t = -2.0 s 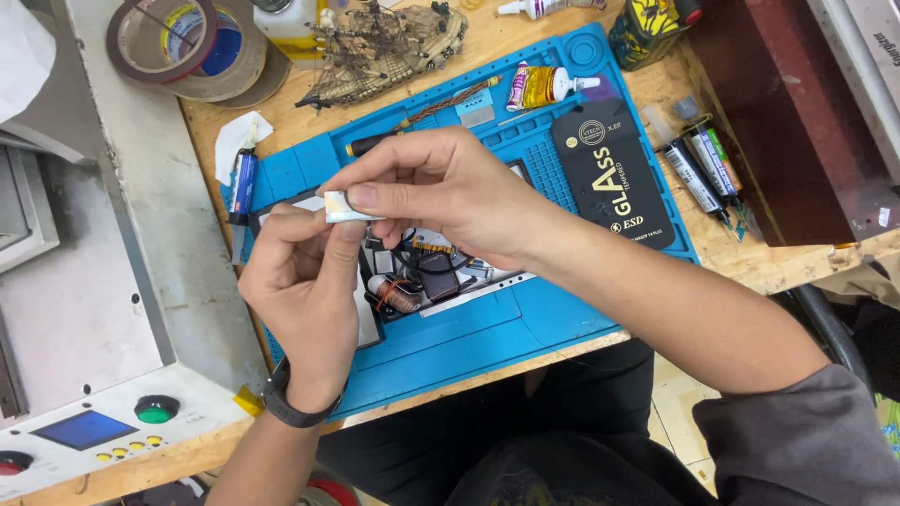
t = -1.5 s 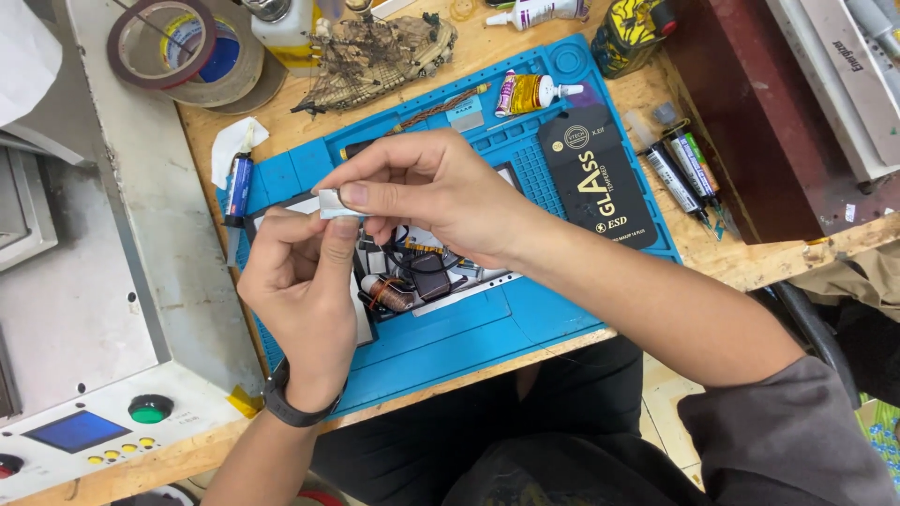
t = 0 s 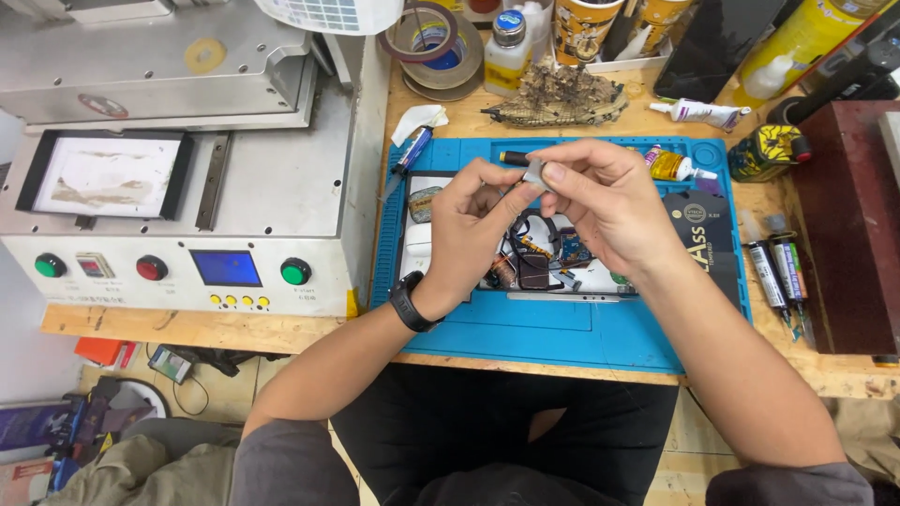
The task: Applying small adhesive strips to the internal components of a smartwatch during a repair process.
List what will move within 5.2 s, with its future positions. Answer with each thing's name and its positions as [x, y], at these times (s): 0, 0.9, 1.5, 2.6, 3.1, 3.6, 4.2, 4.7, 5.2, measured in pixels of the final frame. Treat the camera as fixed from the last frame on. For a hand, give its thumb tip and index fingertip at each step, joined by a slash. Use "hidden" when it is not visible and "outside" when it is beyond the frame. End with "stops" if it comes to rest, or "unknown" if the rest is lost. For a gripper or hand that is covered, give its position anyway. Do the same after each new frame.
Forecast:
small gray sharpening stone: [534, 173] [540, 175] [537, 178] [535, 186] [536, 185] [538, 182] [516, 214] [523, 213] [521, 233]
orange patterned precision knife: hidden hidden hidden hidden hidden [466, 161] [465, 170] [470, 177] [454, 180]
left hand: [531, 186]/[523, 175] [530, 187]/[533, 168] [535, 189]/[536, 179] [536, 192]/[533, 179] [535, 191]/[533, 182] [486, 147]/[497, 139] [509, 157]/[498, 139] [519, 166]/[509, 149] [487, 155]/[492, 148]
right hand: [550, 170]/[539, 151] [556, 169]/[545, 145] [551, 172]/[538, 150] [550, 183]/[534, 161] [551, 180]/[538, 163] [551, 180]/[535, 142] [526, 210]/[502, 159] [535, 204]/[508, 157] [524, 228]/[493, 159]

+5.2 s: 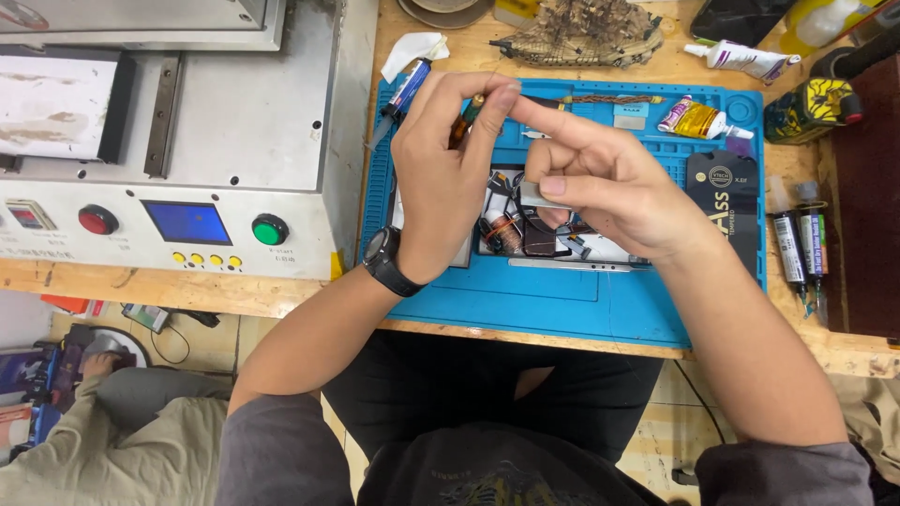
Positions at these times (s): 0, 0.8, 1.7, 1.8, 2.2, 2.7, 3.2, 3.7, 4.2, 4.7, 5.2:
small gray sharpening stone: [537, 194] [619, 121] [603, 131] [611, 124] [653, 93] [552, 145] [529, 170] [530, 180] stops
orange patterned precision knife: [461, 125] hidden [140, 447] [143, 438] [428, 231] [461, 216] [491, 203] [479, 206] stops
right hand: [543, 189]/[508, 100] [621, 111]/[615, 119] [609, 114]/[614, 126] [619, 110]/[631, 126] [656, 88]/[655, 80] [564, 149]/[551, 136] [542, 169]/[529, 133] [548, 175]/[535, 162] stops

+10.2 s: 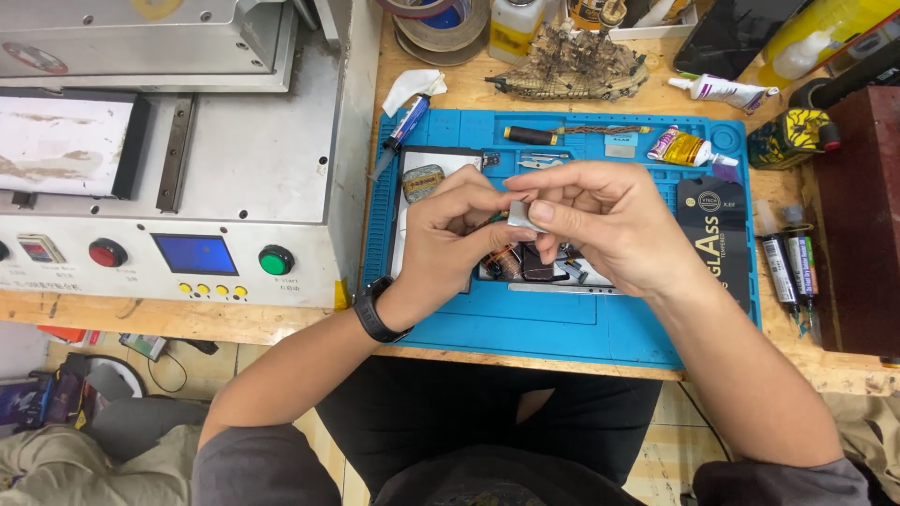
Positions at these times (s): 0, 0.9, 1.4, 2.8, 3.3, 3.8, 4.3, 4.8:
small gray sharpening stone: [522, 215] [519, 206] [600, 130] [592, 165] stops
orange patterned precision knife: [485, 222] hidden hidden [506, 242] [611, 270] [709, 296] [802, 320] [777, 321]
left hand: [522, 230]/[518, 198] [521, 229]/[517, 207] [483, 174]/[487, 173] [495, 182]/[507, 173] [522, 284]/[537, 266] [518, 274]/[537, 250] [529, 271]/[542, 246] [515, 269]/[525, 237]
right hand: [532, 214]/[513, 186] [531, 209]/[515, 184] [606, 140]/[601, 116] [494, 249]/[521, 230] [673, 159]/[655, 170] unknown

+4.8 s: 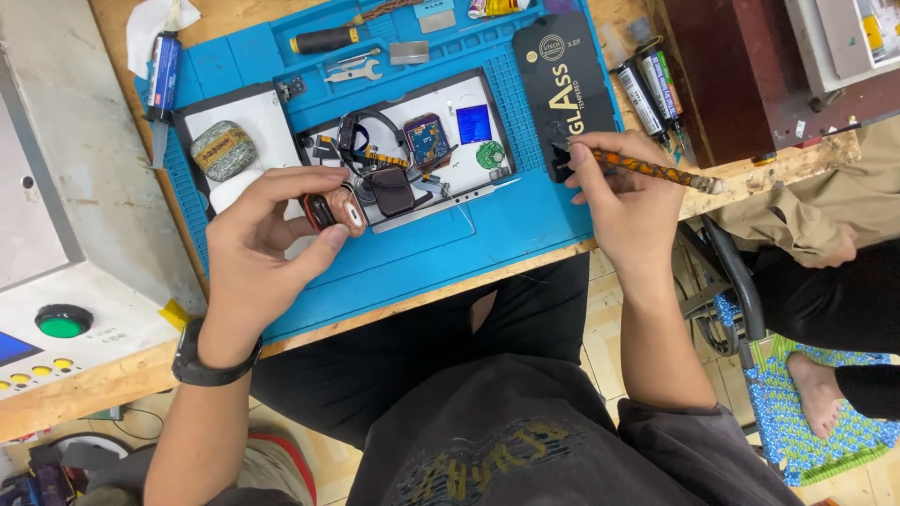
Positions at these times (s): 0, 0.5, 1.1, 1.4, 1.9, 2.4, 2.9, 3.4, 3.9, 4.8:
orange patterned precision knife: [641, 167] [648, 160] [654, 139] [636, 138] [637, 137] [620, 130] [660, 130] [479, 180] [451, 217] [456, 234]
smartwatch body with rubber band and copper-colored pad: [335, 211] [342, 216] [378, 181] [373, 217] [371, 221] [377, 224] [391, 206] [366, 200] [367, 207] [365, 210]
left hand: [341, 225]/[334, 183] [329, 222]/[339, 174] [361, 157]/[386, 132] [357, 183]/[379, 152] [354, 181]/[379, 159] [361, 189]/[384, 159] [351, 195]/[361, 147] [300, 208]/[304, 149] [309, 207]/[302, 156] [308, 213]/[295, 153]
right hand: [577, 147]/[573, 143] [580, 140]/[578, 138] [584, 116]/[578, 117] [571, 116]/[569, 117] [573, 114]/[571, 113] [565, 111]/[564, 98] [630, 107]/[617, 101] [460, 218]/[421, 188] [431, 248]/[391, 210] [433, 265]/[397, 220]

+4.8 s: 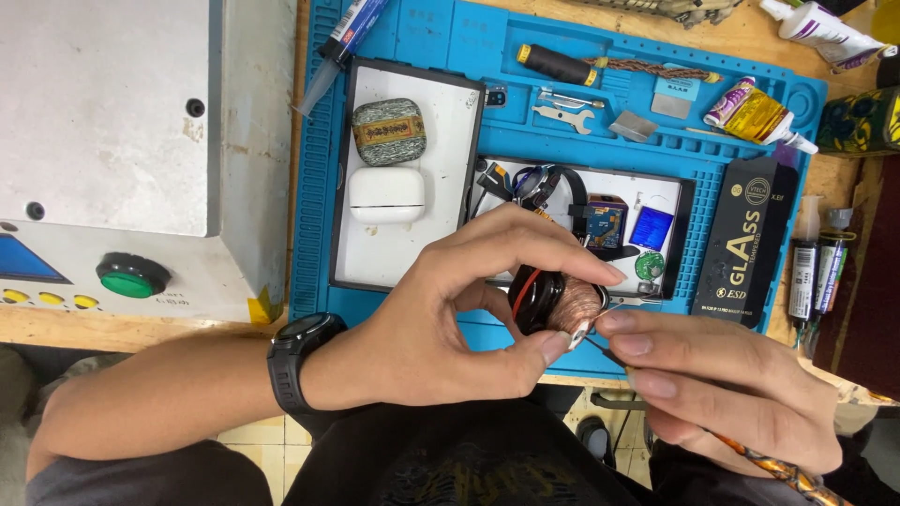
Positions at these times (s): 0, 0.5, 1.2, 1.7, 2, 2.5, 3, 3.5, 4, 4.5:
orange patterned precision knife: [731, 444] [713, 438] [761, 454] [698, 443] [685, 442] [681, 441] [686, 438] [693, 440] stops
right hand: [649, 434]/[640, 373] [639, 433]/[628, 372] [689, 421]/[695, 379] [631, 435]/[626, 385] [619, 430]/[614, 384] [616, 434]/[610, 384] [612, 427]/[606, 375] [621, 432]/[612, 377] [625, 429]/[616, 375] [615, 416]/[612, 371]

